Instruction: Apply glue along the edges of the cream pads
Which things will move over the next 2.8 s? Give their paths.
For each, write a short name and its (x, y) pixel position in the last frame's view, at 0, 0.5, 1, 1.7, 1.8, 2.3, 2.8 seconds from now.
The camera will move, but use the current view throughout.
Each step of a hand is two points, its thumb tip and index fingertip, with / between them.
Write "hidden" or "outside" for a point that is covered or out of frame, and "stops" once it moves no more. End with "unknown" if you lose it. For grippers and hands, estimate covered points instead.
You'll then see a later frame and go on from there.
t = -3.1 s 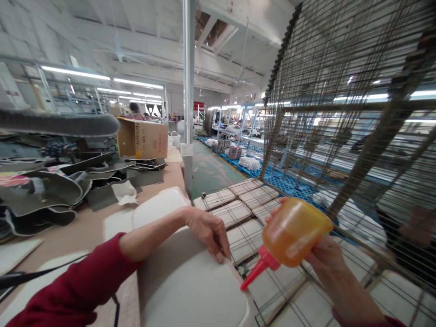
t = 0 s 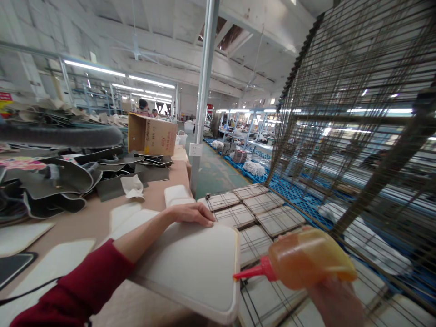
amber glue bottle with red nozzle: (306, 260) (306, 265) (306, 263) (305, 260) (301, 258) (282, 244) (278, 244)
cream rounded rectangular pad: (187, 265) (181, 262) (177, 253) (181, 262) (179, 262) (177, 265) (179, 268)
left hand: (215, 228)/(215, 234) (209, 225)/(211, 232) (204, 215)/(204, 221) (200, 213)/(199, 216) (198, 212)/(197, 216) (192, 212)/(187, 216) (193, 214)/(190, 217)
right hand: (314, 269)/(305, 265) (313, 279)/(337, 281) unknown

